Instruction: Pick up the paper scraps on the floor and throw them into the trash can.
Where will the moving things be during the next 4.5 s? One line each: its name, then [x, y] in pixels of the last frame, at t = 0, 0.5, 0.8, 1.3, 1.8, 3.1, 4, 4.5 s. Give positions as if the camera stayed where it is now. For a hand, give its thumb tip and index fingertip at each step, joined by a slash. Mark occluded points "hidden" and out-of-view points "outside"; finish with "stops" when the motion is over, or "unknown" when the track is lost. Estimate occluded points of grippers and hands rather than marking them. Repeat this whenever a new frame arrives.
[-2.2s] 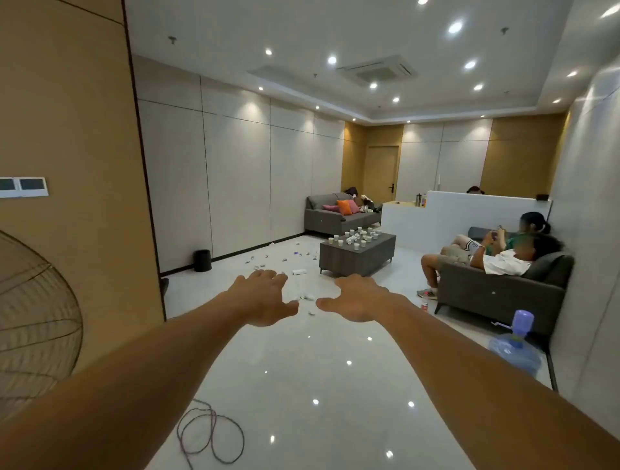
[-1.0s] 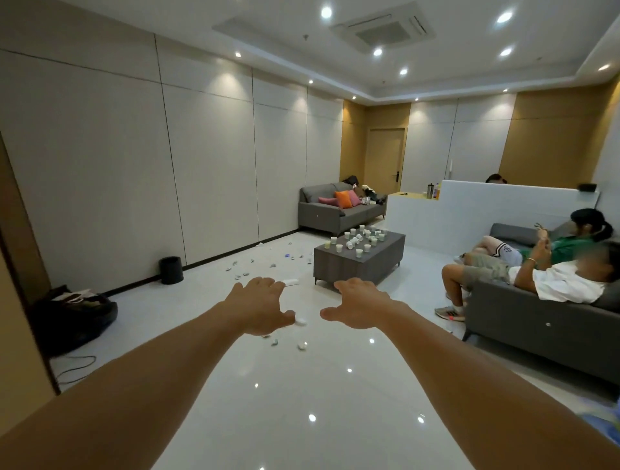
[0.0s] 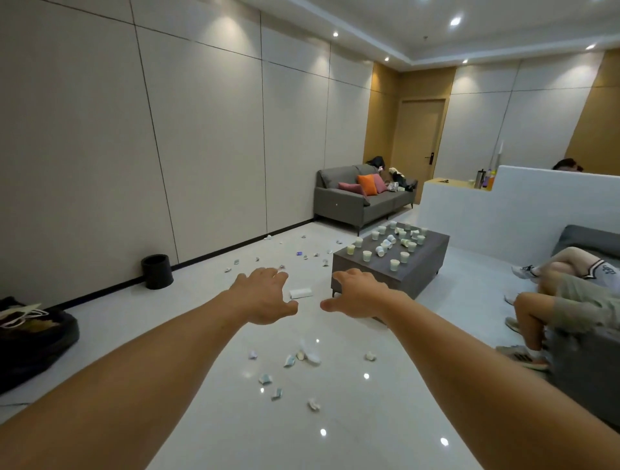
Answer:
crumpled white paper scrap: [314, 405] [314, 405] [314, 405] [314, 405] [314, 405] [261, 392] [250, 345] [228, 255]
crushed blue and white paper cup: [277, 394] [277, 394] [277, 394] [277, 394] [277, 394] [277, 394] [263, 335] [243, 249]
left hand: [297, 302]/[285, 270] [297, 257]/[288, 244] [296, 252]/[290, 243] [306, 266]/[300, 261] [299, 339]/[295, 336] [261, 372]/[259, 369] [253, 328]/[249, 325] [232, 247]/[227, 244]
right hand: [319, 303]/[333, 272] [307, 258]/[315, 243] [304, 252]/[312, 242] [313, 271]/[316, 266] [312, 351]/[314, 345] [270, 369]/[272, 367] [264, 334]/[261, 332] [244, 248]/[242, 246]

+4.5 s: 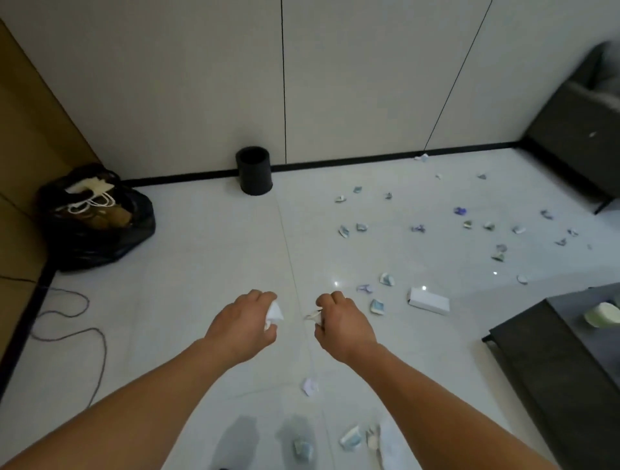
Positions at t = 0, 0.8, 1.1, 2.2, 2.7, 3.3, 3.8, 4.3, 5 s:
crumpled white paper scrap: [274, 313] [192, 152] [198, 105] [237, 106] [246, 148] hidden hidden hidden hidden
crushed blue and white paper cup: [315, 316] [223, 154] [222, 111] [250, 101] [254, 139] hidden hidden hidden hidden
left hand: [277, 320]/[276, 290] [185, 145]/[184, 131] [196, 96]/[193, 88] [237, 90]/[236, 91] [249, 137]/[248, 133] [256, 118]/[258, 115] [278, 85]/[290, 84] [249, 109]/[273, 112] [256, 222]/[287, 234]
right hand: [319, 318]/[318, 300] [220, 153]/[227, 145] [219, 111]/[224, 105] [249, 98]/[252, 98] [252, 138]/[257, 137] [263, 122]/[272, 122] [280, 93]/[296, 96] [244, 128]/[262, 140] [229, 247]/[241, 278]

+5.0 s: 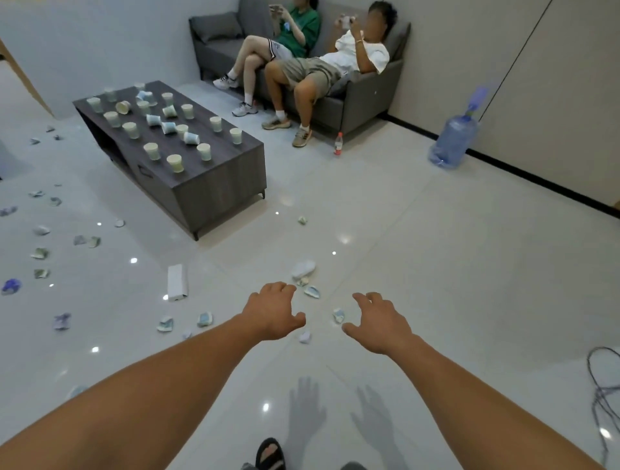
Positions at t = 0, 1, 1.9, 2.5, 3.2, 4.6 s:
crumpled lilac paper scrap: [305, 337] [305, 337] [308, 337] [312, 338] [273, 291] outside
crushed blue and white paper cup: [339, 316] [339, 316] [339, 316] [337, 318] [291, 280] outside
left hand: [305, 313]/[293, 285] [305, 294]/[293, 289] [309, 323]/[303, 326] [314, 327]/[312, 331] [272, 280]/[273, 282] outside
right hand: [343, 322]/[356, 291] [319, 299]/[317, 287] [307, 333]/[301, 323] [337, 324]/[334, 312] [292, 286]/[284, 273] outside

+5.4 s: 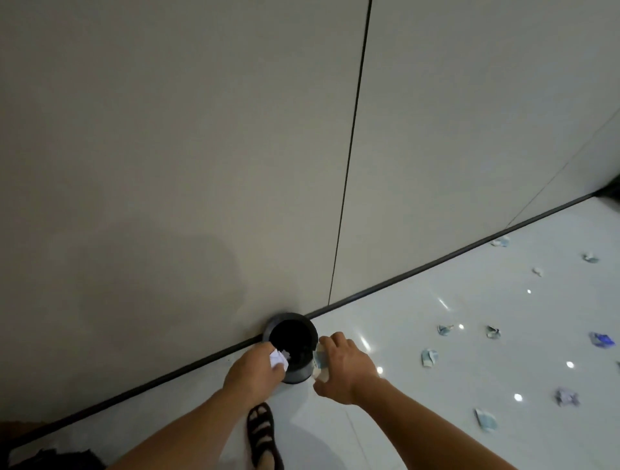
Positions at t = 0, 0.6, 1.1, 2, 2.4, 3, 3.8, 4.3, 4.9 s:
crumpled lilac paper scrap: [279, 360] [285, 324] hidden hidden hidden hidden hidden hidden hidden
crushed blue and white paper cup: [321, 361] [297, 325] hidden hidden hidden hidden hidden hidden hidden
left hand: [282, 363]/[275, 362] [286, 326]/[284, 324] [293, 325]/[287, 313] [417, 382]/[431, 349] outside unknown
right hand: [311, 386]/[318, 339] [290, 340]/[303, 319] [302, 339]/[316, 320] [415, 415]/[464, 407] outside unknown

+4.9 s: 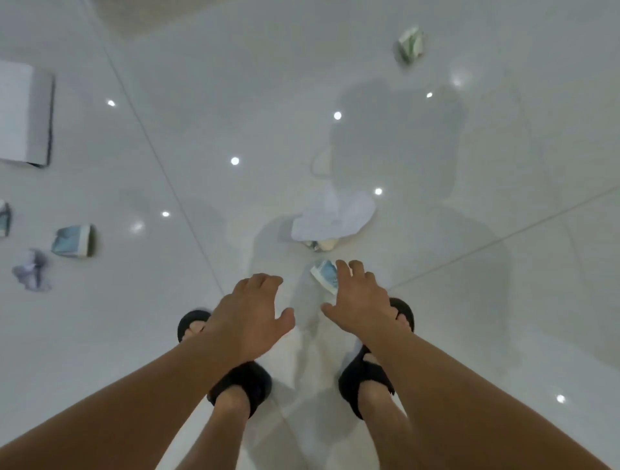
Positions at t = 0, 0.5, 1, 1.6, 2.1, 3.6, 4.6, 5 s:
flattened blue and white paper cup: [326, 275] [318, 276] [273, 273] [266, 291] [269, 284] [182, 265] hidden hidden
thin white tissue: [333, 216] [333, 216] [333, 216] [333, 216] [318, 203] [259, 244] hidden hidden
crumpled cream and blue paper cup: [323, 244] [323, 244] [323, 244] [323, 244] [323, 244] [240, 251] hidden hidden
left hand: [295, 303]/[282, 269] [303, 285]/[289, 262] [273, 271]/[271, 272] [264, 288]/[264, 288] [267, 282]/[267, 281] [176, 268]/[178, 254] unknown
right hand: [321, 301]/[339, 260] [315, 289]/[324, 261] [315, 272]/[330, 237] [315, 247]/[327, 215] [334, 213]/[329, 199] [239, 277]/[243, 216] unknown

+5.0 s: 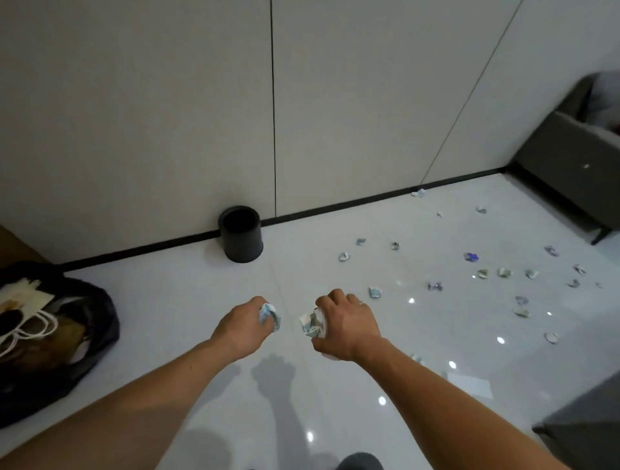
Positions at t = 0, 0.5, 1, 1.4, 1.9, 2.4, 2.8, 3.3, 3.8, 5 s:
flattened blue and white paper cup: [269, 316] [222, 207] [204, 156] [215, 163] [234, 204] hidden hidden hidden hidden hidden
thin white tissue: [322, 324] [258, 213] hidden hidden hidden hidden hidden hidden hidden hidden
crumpled cream and blue paper cup: [310, 325] [249, 212] [225, 168] [233, 167] hidden hidden hidden hidden hidden hidden
left hand: [268, 315]/[266, 311] [221, 206]/[218, 207] [205, 158]/[198, 156] [216, 164]/[213, 164] [237, 205]/[234, 205] [233, 201]/[232, 199] [245, 192]/[248, 188] [324, 210]/[332, 205] [431, 276]/[446, 272] outside
right hand: [312, 337]/[317, 304] [252, 223]/[254, 203] [226, 174]/[231, 162] [231, 172]/[240, 166] [240, 208]/[249, 204] [234, 202]/[248, 199] [256, 207]/[270, 206] [329, 242]/[350, 249] [430, 327]/[464, 355] outside

